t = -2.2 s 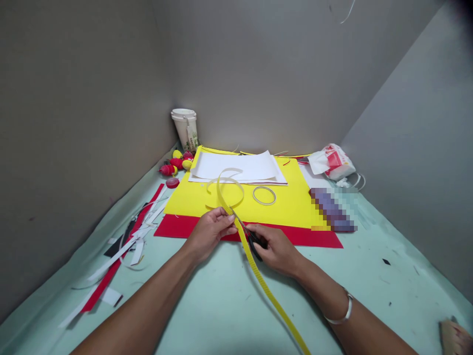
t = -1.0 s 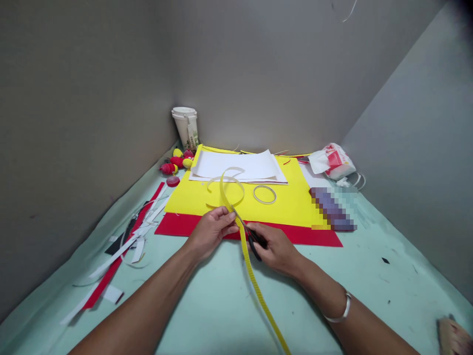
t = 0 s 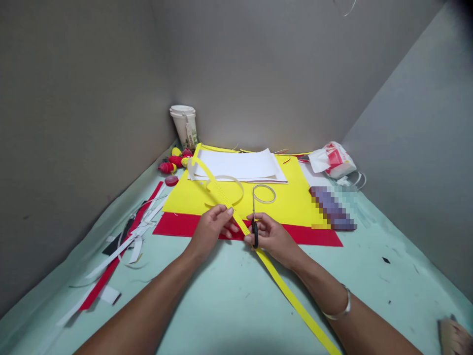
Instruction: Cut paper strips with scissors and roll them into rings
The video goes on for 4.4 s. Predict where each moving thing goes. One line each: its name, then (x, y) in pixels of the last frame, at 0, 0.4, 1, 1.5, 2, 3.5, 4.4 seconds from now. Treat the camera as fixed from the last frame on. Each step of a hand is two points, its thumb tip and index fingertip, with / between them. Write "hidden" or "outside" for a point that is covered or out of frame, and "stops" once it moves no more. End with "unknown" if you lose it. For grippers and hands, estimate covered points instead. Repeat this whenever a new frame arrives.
black-handled scissors: (254, 222) (252, 221) (252, 221) (251, 224) (251, 224) (254, 224) (275, 200)
long yellow-and-white paper strip: (242, 227) (238, 227) (238, 225) (234, 229) (233, 225) (224, 208) (210, 203)
left hand: (235, 210)/(232, 218) (227, 206)/(222, 213) (227, 204)/(225, 211) (217, 199)/(212, 203) (214, 196)/(215, 201) (231, 208)/(226, 215) (215, 201)/(210, 210)
right hand: (245, 240)/(248, 221) (244, 242)/(246, 222) (244, 241)/(245, 223) (246, 246)/(244, 226) (246, 245)/(245, 226) (247, 241)/(247, 224) (276, 213)/(277, 202)

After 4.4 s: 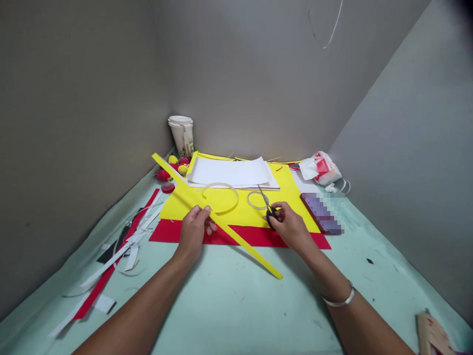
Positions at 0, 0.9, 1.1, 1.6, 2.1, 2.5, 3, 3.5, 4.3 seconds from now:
black-handled scissors: (268, 206) (284, 214) stops
long yellow-and-white paper strip: (207, 210) (213, 210) (218, 212) (227, 230) (249, 217) (246, 220) (256, 223) (258, 224) (260, 225)
left hand: (212, 207)/(207, 217) (232, 222)/(229, 224) (229, 218)/(225, 223) (210, 206)/(212, 206) (210, 204)/(209, 205) (219, 207)/(220, 208) (194, 197)/(196, 196) (192, 199)/(194, 197) (185, 200)/(192, 197)
right hand: (269, 218)/(270, 208) (253, 229)/(250, 227) (248, 246)/(250, 248) (282, 276)/(286, 272) (316, 227)/(310, 224) (256, 225)/(252, 223) (279, 229)/(285, 238) (281, 233)/(290, 242) (286, 236)/(292, 245)

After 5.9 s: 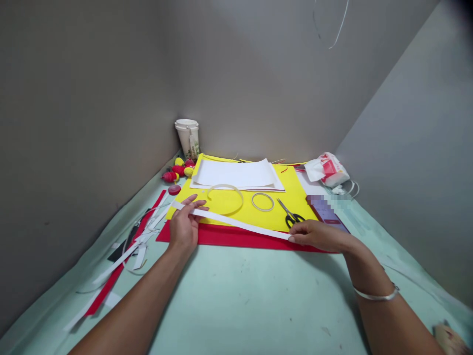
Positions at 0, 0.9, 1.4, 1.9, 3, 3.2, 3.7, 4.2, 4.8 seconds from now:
long yellow-and-white paper strip: (277, 235) (262, 243) (268, 258) (241, 238) (152, 229) (77, 232) (188, 243) (153, 252) (138, 265)
right hand: (290, 239)/(292, 244) (269, 248)/(274, 257) (229, 243)/(229, 250) (208, 177)/(206, 182) (242, 281)/(228, 278) (245, 281)/(234, 276) (257, 267)/(257, 267) (256, 274)/(255, 270) (257, 262)/(252, 259)

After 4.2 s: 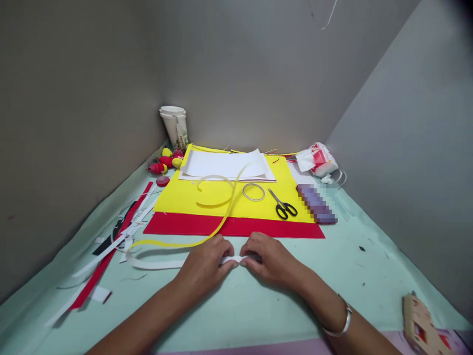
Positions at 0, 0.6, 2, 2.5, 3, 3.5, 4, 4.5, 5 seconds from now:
long yellow-and-white paper strip: (137, 245) (120, 258) (3, 305) (66, 277) (70, 275) (64, 275) stops
short yellow-and-white paper strip: (233, 189) (233, 189) (239, 184) (306, 246) (318, 253) (310, 241) stops
left hand: (234, 261)/(231, 260) (231, 261)/(237, 257) (229, 254)/(240, 248) (229, 258)/(239, 250) (231, 262)/(243, 253) (241, 273)/(244, 250) (245, 281)/(245, 252) (248, 286)/(246, 254) (248, 287)/(246, 255)
right hand: (244, 261)/(243, 257) (245, 250)/(241, 247) (237, 219)/(232, 222) (261, 255)/(254, 252) (261, 254)/(248, 248) stops

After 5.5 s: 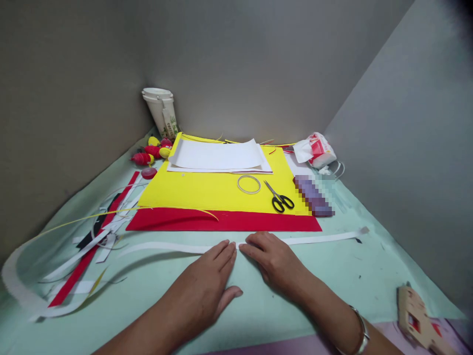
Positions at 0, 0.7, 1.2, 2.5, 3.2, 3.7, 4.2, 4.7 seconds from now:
long yellow-and-white paper strip: (15, 286) (15, 288) (13, 290) (12, 288) (12, 288) (6, 289) outside outside
thin roll of tape: (249, 183) (249, 183) (249, 183) (249, 183) (249, 183) (249, 183) (248, 184) (257, 220)
left hand: (239, 290)/(240, 254) (235, 286)/(242, 261) (236, 286)/(241, 261) (237, 286)/(242, 263) (239, 286)/(243, 263) (242, 291)/(242, 261) (240, 291)/(242, 264) (239, 288)/(243, 266)
right hand: (253, 255)/(240, 248) (252, 256)/(239, 251) (252, 256)/(239, 252) (252, 256)/(239, 251) (251, 257)/(238, 251) (252, 257)/(239, 253) (246, 193)/(245, 195) (277, 214)/(271, 218)

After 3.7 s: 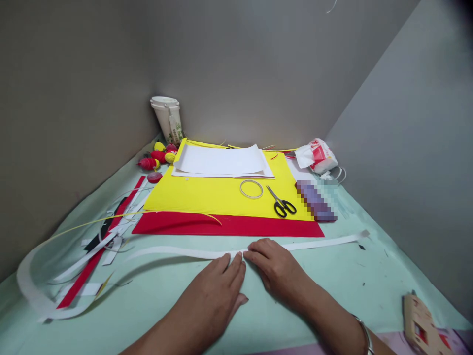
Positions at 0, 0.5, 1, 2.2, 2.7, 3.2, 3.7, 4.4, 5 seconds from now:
long yellow-and-white paper strip: (27, 288) (19, 292) (19, 293) (23, 296) (23, 297) (44, 319) (44, 319) (44, 319) (49, 311)
thin roll of tape: (251, 188) (251, 189) (261, 225) (271, 249) (268, 282) (266, 288) (269, 289) (281, 291) (334, 330)
left hand: (246, 295)/(246, 266) (245, 296)/(246, 268) (243, 293)/(247, 270) (242, 283)/(244, 277) (243, 278)/(246, 275) (246, 274)/(244, 283) (248, 275)/(238, 287) (222, 250)/(223, 239) (215, 256)/(224, 257)
right hand: (256, 262)/(243, 257) (250, 198)/(249, 199) (281, 219)/(275, 223) (272, 264)/(277, 272) (269, 286)/(276, 296) (263, 284)/(269, 296) (260, 291)/(258, 284) (272, 288)/(275, 293) (350, 317)/(348, 320)

